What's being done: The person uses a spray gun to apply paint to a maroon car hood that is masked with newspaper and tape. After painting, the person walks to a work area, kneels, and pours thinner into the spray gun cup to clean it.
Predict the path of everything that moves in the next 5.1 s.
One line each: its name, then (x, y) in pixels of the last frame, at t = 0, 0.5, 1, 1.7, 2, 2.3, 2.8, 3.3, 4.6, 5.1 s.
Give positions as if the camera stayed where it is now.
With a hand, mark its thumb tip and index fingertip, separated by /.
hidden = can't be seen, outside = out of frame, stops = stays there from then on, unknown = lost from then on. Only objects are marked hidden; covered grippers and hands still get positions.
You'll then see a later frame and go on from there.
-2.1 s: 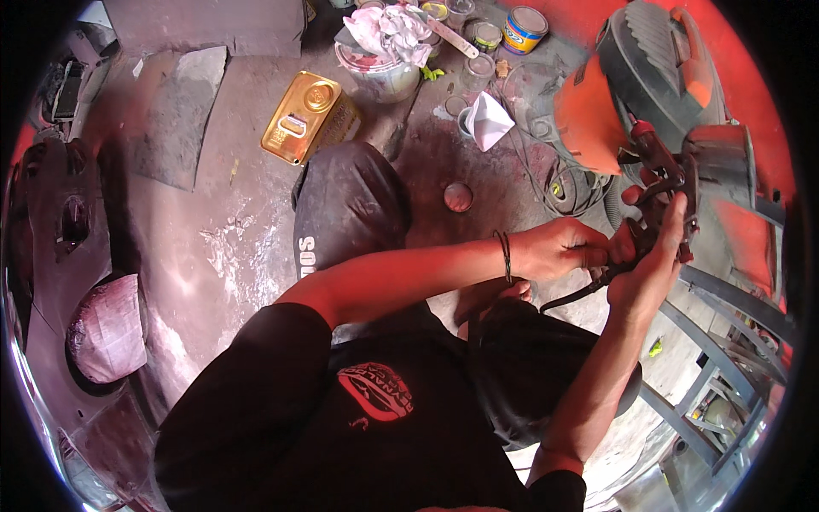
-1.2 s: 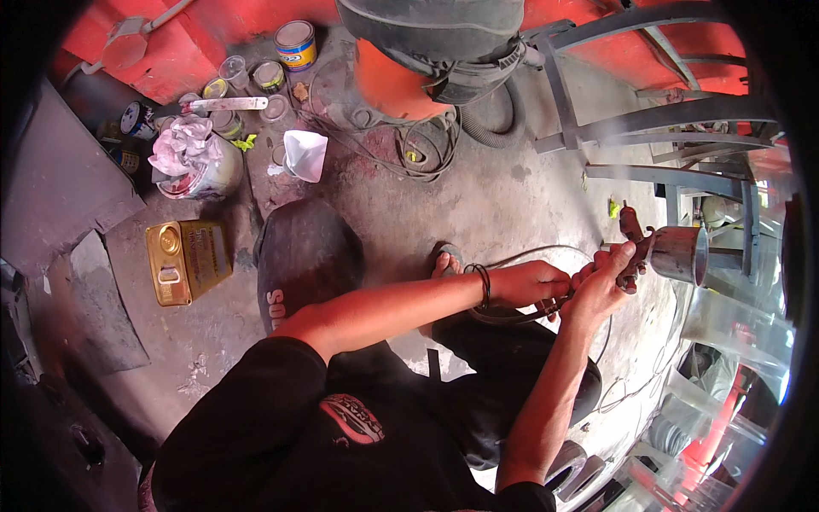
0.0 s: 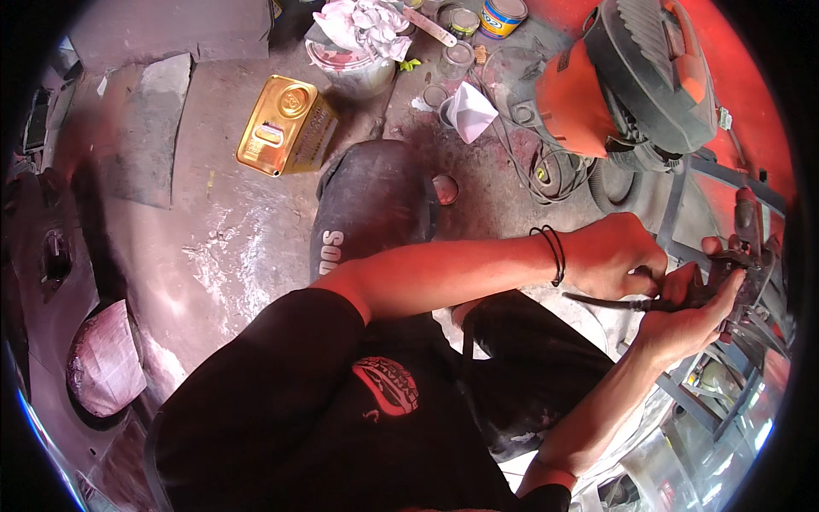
spray gun with metal cup: (742, 266) (706, 220) (640, 177) (641, 155) (662, 179) (677, 183) (596, 159) (603, 156) (558, 128) (538, 147)
left hand: (645, 293)/(643, 283) (620, 280)/(621, 269) outside/(579, 15) (600, 254)/(608, 253) (600, 274)/(607, 271) (605, 268)/(608, 261) (504, 85)/(514, 89) (449, 106)/(434, 103) (445, 106)/(446, 99) (446, 106)/(446, 102)
right hand: (741, 277)/(730, 240) (725, 243)/(687, 200) (678, 221)/(616, 174) (663, 170)/(621, 159) (694, 205)/(643, 176) (704, 205)/(653, 169) (609, 171)/(573, 180) (603, 169)/(576, 176) (542, 139)/(538, 161) (520, 161)/(520, 180)

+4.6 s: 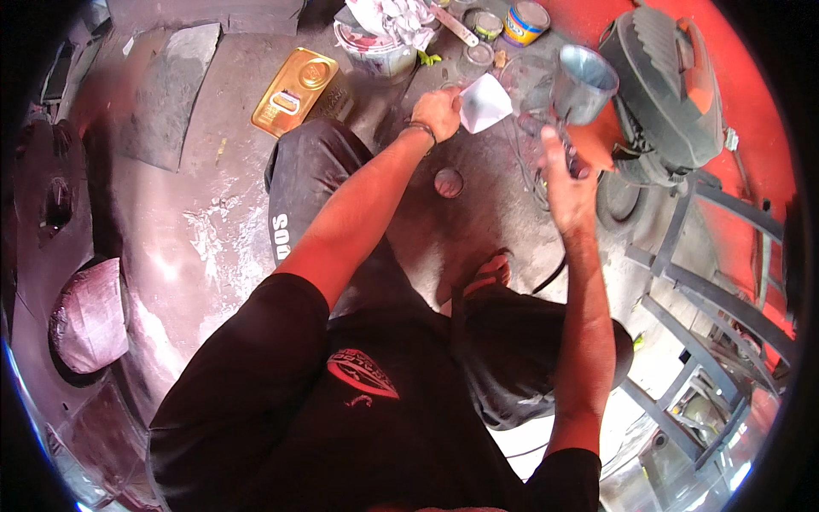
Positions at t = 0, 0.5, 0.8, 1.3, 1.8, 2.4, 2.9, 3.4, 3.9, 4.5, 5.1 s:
spray gun with metal cup: (564, 125) (545, 146) (546, 141) (549, 135) (544, 133) (537, 156) (534, 158) (532, 156) (532, 153) (547, 144) (578, 117)
left hand: (458, 101)/(460, 95) (459, 101)/(460, 98) (461, 102)/(464, 91) (462, 104)/(466, 90) (461, 104)/(466, 89) (459, 105)/(464, 90) (458, 105)/(464, 91) (458, 106)/(463, 90) (455, 107)/(461, 90) (458, 104)/(438, 87) (259, 129)/(227, 115)
right hand: (548, 134)/(543, 157) (525, 156)/(523, 177) (528, 152)/(528, 171) (529, 146)/(530, 167) (523, 145)/(529, 172) (513, 176)/(527, 188) (514, 177)/(531, 192) (513, 174)/(530, 189) (512, 169)/(529, 185) (531, 159)/(535, 160) (554, 143)/(545, 142)

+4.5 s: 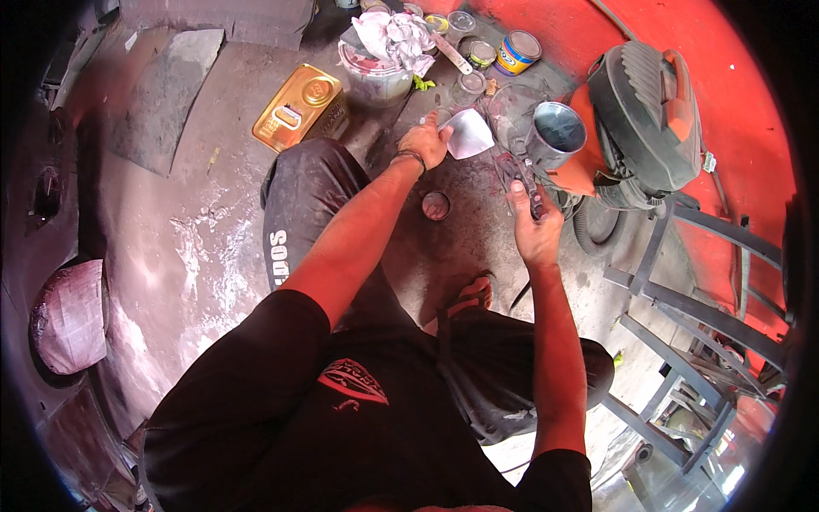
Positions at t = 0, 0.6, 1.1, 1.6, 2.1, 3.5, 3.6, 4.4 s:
spray gun with metal cup: (532, 170) (564, 146) (517, 153) (480, 142) (449, 153) (429, 154) (440, 158) (442, 144)
gold paint thinner can: (301, 109) (301, 109) (292, 100) (304, 64) (319, 52) (327, 45) (351, 46) (299, 42)
left hand: (447, 130)/(429, 112) (257, 142)/(226, 124) (293, 116)/(257, 96) (198, 11)/outside (388, 48)/outside (453, 68)/(489, 37) (458, 71)/(494, 40) (344, 39)/outside
right hand: (517, 185)/(520, 185) (540, 170)/(532, 168) (499, 181)/(500, 175) (480, 185)/(490, 161) (455, 193)/(463, 170) (444, 190)/(451, 181) (447, 192)/(453, 182) (447, 186)/(451, 173)

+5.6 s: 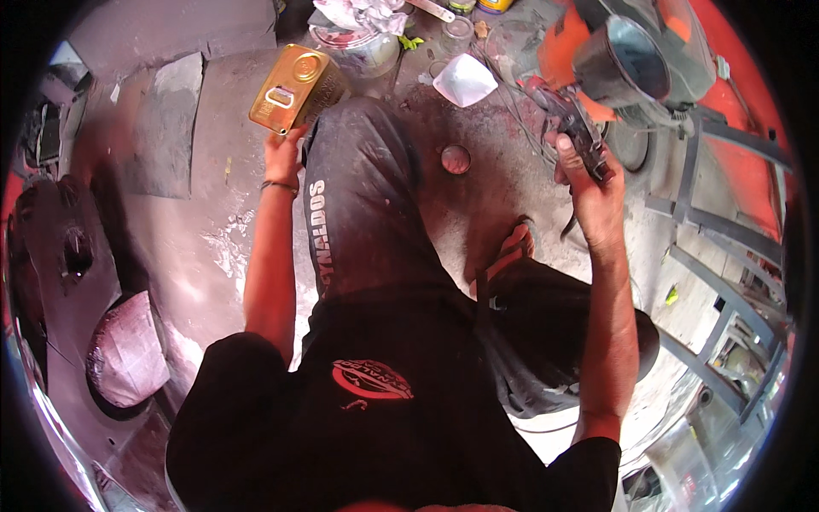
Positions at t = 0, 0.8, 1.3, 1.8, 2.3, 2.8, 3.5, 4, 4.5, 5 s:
spray gun with metal cup: (582, 108) (658, 110) (628, 79) (629, 76) (591, 71) (583, 74) stops
round metal cup lid: (454, 160) (489, 102) (508, 71) (501, 32) (480, 41) (476, 46) (476, 47) (481, 49) (474, 51) (465, 43)
left hand: (308, 127)/(274, 123) (464, 177)/(471, 153) (503, 46)/(530, 60) (478, 2)/(517, 13) (453, 9)/(500, 23) (444, 10)/(496, 31) (458, 10)/(498, 37) (465, 11)/(507, 42) (462, 14)/(501, 45) (433, 8)/(486, 29)
right hand: (557, 140)/(557, 129) (638, 137)/(626, 134) (620, 101)/(602, 100) (651, 89)/(603, 91) (585, 78)/(568, 106) (563, 91)/(561, 97) (563, 93)/(563, 98) (566, 98)/(563, 108) (560, 96)/(558, 99) (565, 92)/(560, 101)

